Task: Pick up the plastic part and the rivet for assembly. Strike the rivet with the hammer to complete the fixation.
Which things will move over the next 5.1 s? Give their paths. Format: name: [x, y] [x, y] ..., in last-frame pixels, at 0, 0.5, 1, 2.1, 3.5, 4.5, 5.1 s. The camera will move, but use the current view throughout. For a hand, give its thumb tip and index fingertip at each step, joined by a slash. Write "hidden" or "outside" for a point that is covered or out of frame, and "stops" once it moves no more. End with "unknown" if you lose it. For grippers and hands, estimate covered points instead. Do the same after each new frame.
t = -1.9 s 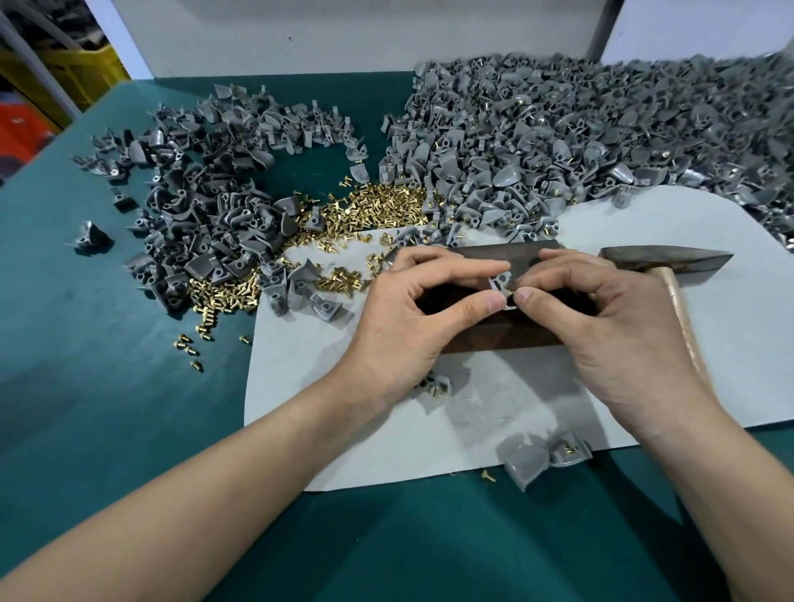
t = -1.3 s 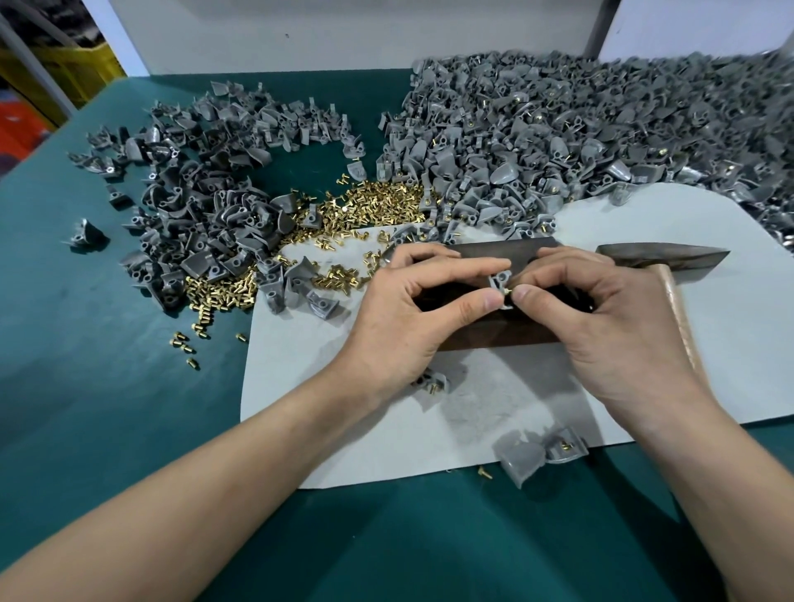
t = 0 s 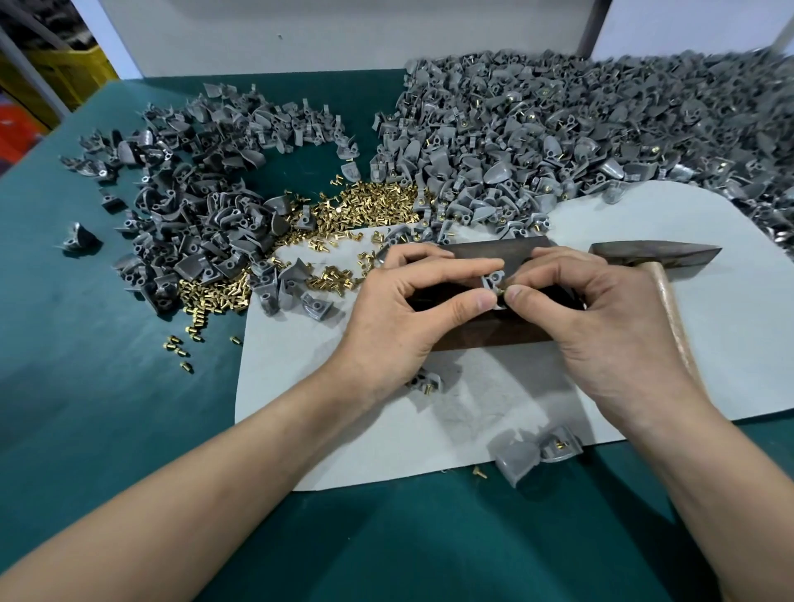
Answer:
wooden-handled hammer: [667, 299] [667, 299] [667, 299] [653, 232] [660, 270] [615, 290] [605, 264]
small grey plastic part: [495, 284] [494, 285] [491, 285] [488, 289] [487, 283] [476, 269] [482, 278]
small brass rivet: [500, 293] [501, 292] [498, 287] [487, 284] hidden [477, 263] [481, 276]
left hand: [497, 299]/[501, 260] [496, 298]/[499, 264] [493, 295]/[492, 267] [474, 288]/[475, 291] [479, 286]/[474, 286] [468, 268]/[464, 273] [471, 285]/[461, 283]
right hand: [497, 292]/[502, 294] [498, 289]/[502, 290] [520, 276]/[508, 277] [606, 234]/[598, 234] [623, 251]/[605, 251] [590, 287]/[546, 258] [604, 263]/[560, 200]

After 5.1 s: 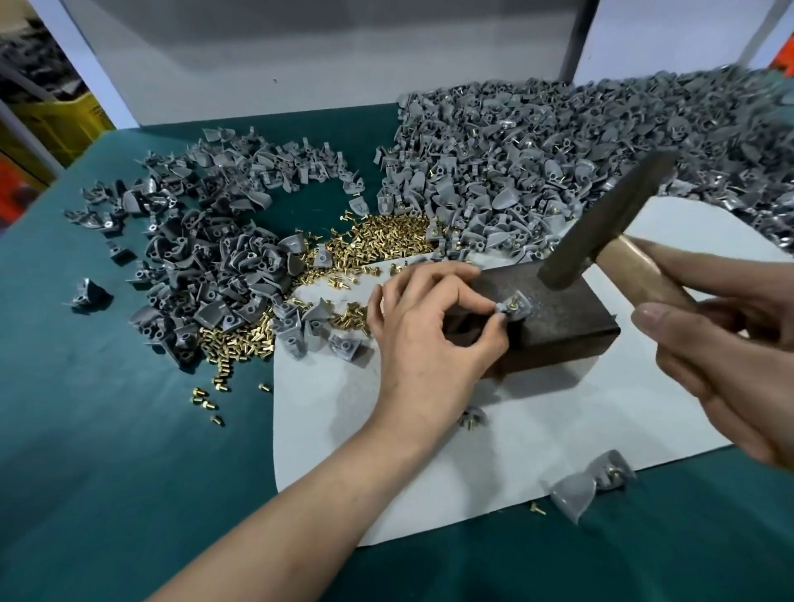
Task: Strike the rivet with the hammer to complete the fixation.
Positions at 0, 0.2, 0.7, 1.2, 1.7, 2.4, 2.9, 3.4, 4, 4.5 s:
wooden-handled hammer: [655, 292] [645, 273] [660, 267] [629, 308] [698, 277] [720, 259] [672, 301] [657, 310] [616, 331] [607, 332]
small grey plastic part: [515, 307] [515, 307] [517, 315] [512, 316] [522, 314] [519, 309] [518, 270] [560, 276] [495, 299] [495, 300]
small brass rivet: [514, 305] [513, 306] [514, 311] [510, 313] [520, 310] [518, 307] [527, 257] [561, 264] hidden hidden
left hand: [504, 314]/[494, 314] [504, 313]/[496, 313] [502, 312]/[503, 306] [500, 305]/[505, 302] [504, 311]/[504, 304] [512, 309]/[504, 311] [509, 272]/[510, 285] [546, 282]/[542, 293] [499, 297]/[495, 298] [488, 300]/[483, 307]
right hand: [663, 294]/[600, 231] [644, 278]/[574, 201] [613, 286]/[573, 246] [629, 303]/[578, 282] [632, 279]/[571, 227] [675, 262]/[642, 257] [665, 289]/[614, 273] [653, 302]/[601, 293] [589, 329]/[565, 292] [566, 326]/[535, 275]

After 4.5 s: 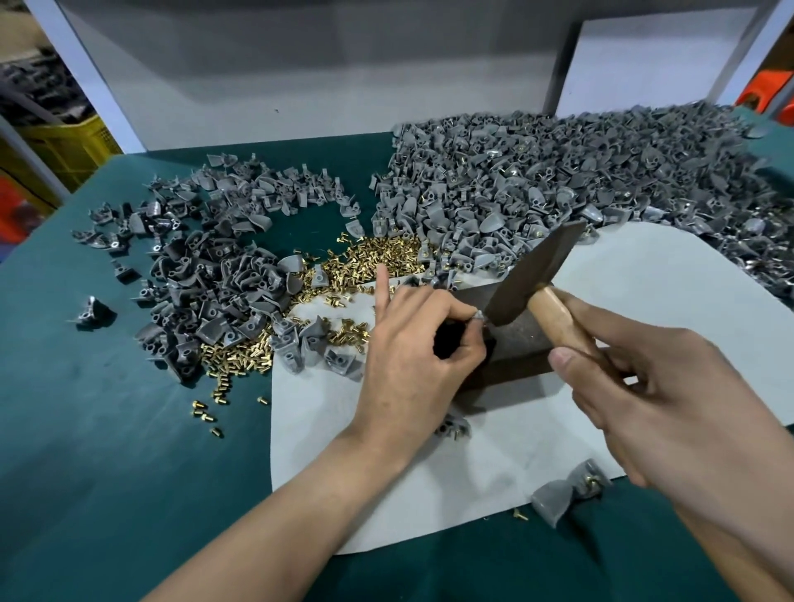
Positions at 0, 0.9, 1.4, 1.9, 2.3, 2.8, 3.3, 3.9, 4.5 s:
wooden-handled hammer: [576, 345] [569, 307] [589, 286] [551, 323] [602, 305] [573, 353] [569, 342] [590, 311] [637, 339]
small grey plastic part: [479, 317] [479, 326] [478, 324] [477, 326] [477, 323] [476, 319] [482, 324] [484, 325] [493, 329]
small brass rivet: hidden hidden [481, 320] [480, 319] [479, 317] hidden hidden hidden [500, 322]
left hand: [472, 317]/[468, 323] [468, 321]/[456, 328] [468, 319]/[457, 330] [467, 319]/[457, 331] [465, 310]/[470, 304] [476, 316]/[474, 306] [477, 313]/[473, 302] [476, 316]/[474, 310] [501, 351]/[491, 343]
right hand: [539, 340]/[513, 294] [550, 317]/[502, 281] [534, 302]/[513, 272] [525, 327]/[522, 331] [571, 294]/[547, 257] [561, 363]/[518, 298] [539, 353]/[502, 298] [548, 325]/[515, 278] [614, 339]/[582, 268]

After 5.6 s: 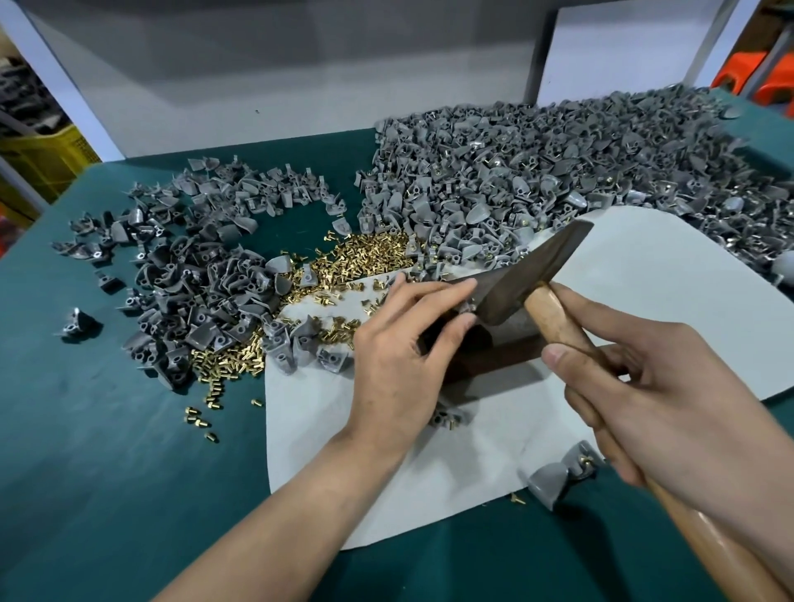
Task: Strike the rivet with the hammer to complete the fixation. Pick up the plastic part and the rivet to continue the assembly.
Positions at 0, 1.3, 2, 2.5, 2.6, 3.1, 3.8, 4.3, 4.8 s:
wooden-handled hammer: [573, 343] [565, 315] [565, 312] [562, 302] [557, 320] [560, 307] [589, 267] [529, 271] [551, 259]
left hand: [466, 312]/[461, 274] [481, 319]/[469, 293] [485, 323]/[469, 304] [477, 319]/[463, 316] [476, 323]/[464, 317] [476, 318]/[465, 317] [476, 317]/[471, 286] [477, 316]/[479, 294] [474, 319]/[474, 285]
right hand: [544, 348]/[509, 281] [548, 327]/[516, 244] [538, 307]/[518, 230] [531, 314]/[508, 229] [527, 322]/[505, 238] [532, 314]/[507, 230] [519, 298]/[548, 279] [477, 311]/[492, 297] [489, 305]/[522, 286]

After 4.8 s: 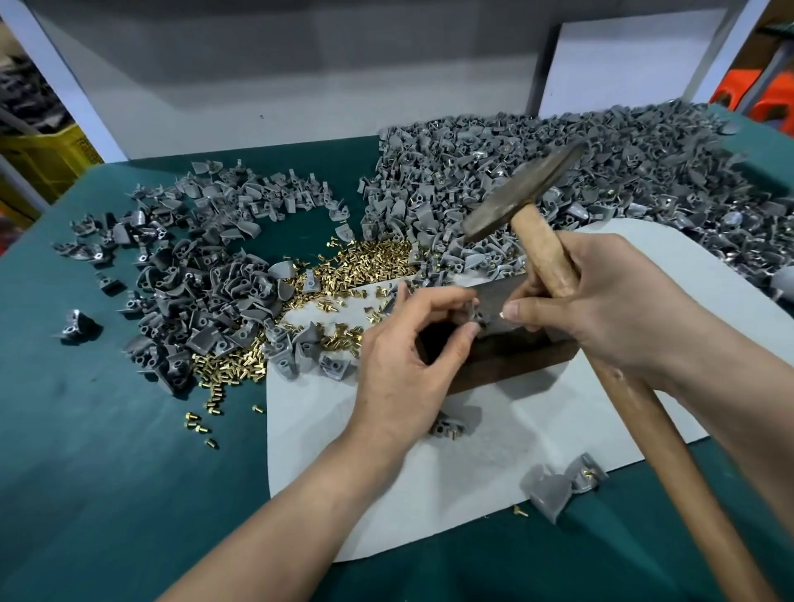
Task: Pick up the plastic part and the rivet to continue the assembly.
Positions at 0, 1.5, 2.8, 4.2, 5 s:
wooden-handled hammer: [556, 271] [523, 282] [536, 308] [547, 310] [546, 310]
small grey plastic part: [476, 315] [477, 324] [480, 333] [482, 324] [482, 323]
left hand: [478, 328]/[479, 295] [460, 317]/[472, 301] [477, 318]/[481, 311] [490, 332]/[484, 316] [493, 336]/[481, 322]
right hand: [493, 315]/[526, 297] [479, 306]/[492, 306] [482, 334]/[497, 324] [484, 332]/[503, 324] [484, 331]/[506, 328]

